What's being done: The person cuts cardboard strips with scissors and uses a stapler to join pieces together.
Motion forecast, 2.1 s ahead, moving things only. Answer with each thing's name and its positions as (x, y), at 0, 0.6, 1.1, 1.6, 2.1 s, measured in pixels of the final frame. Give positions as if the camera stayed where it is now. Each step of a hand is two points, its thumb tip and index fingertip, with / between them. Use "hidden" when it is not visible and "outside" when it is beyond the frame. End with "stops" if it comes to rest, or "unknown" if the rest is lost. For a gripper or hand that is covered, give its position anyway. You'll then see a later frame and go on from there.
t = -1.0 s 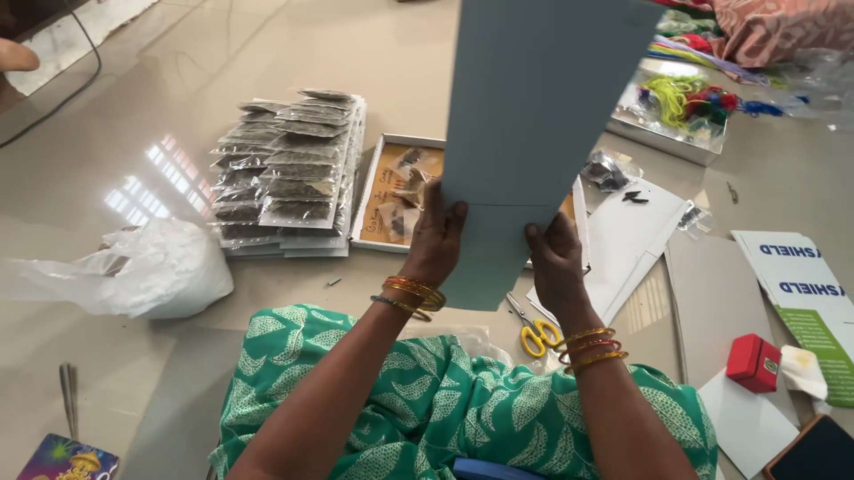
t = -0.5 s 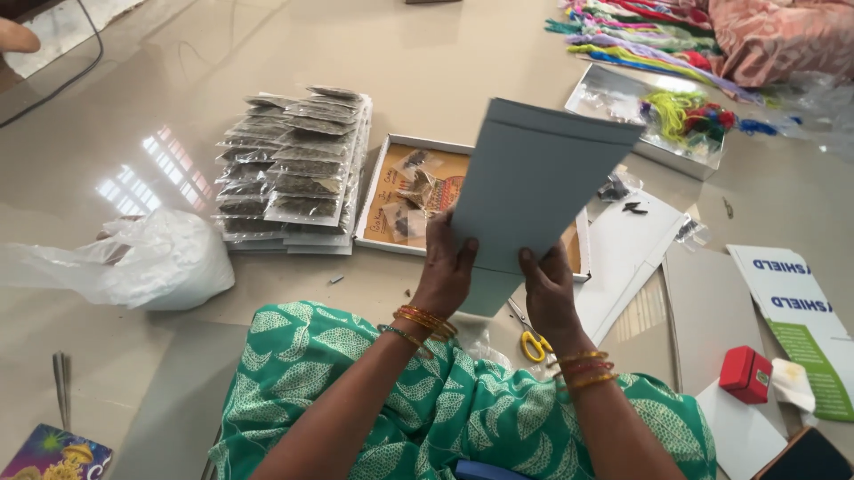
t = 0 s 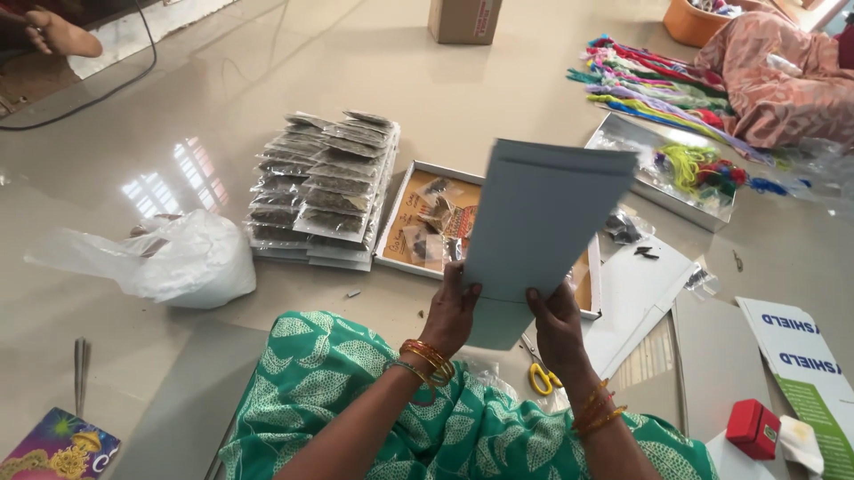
long grey-white cardboard strips: (531, 237) (525, 242) (477, 271) (368, 340) (311, 383)
yellow-handled scissors: (539, 372) (539, 372) (539, 372) (539, 372) (535, 341)
left hand: (475, 284)/(468, 268) (470, 285)/(467, 274) (409, 257)/(424, 219) (411, 260)/(400, 247) (397, 285)/(391, 283)
right hand: (532, 294)/(533, 277) (524, 297)/(524, 284) (567, 296)/(558, 286) (434, 345)/(428, 337) (544, 364)/(557, 350)

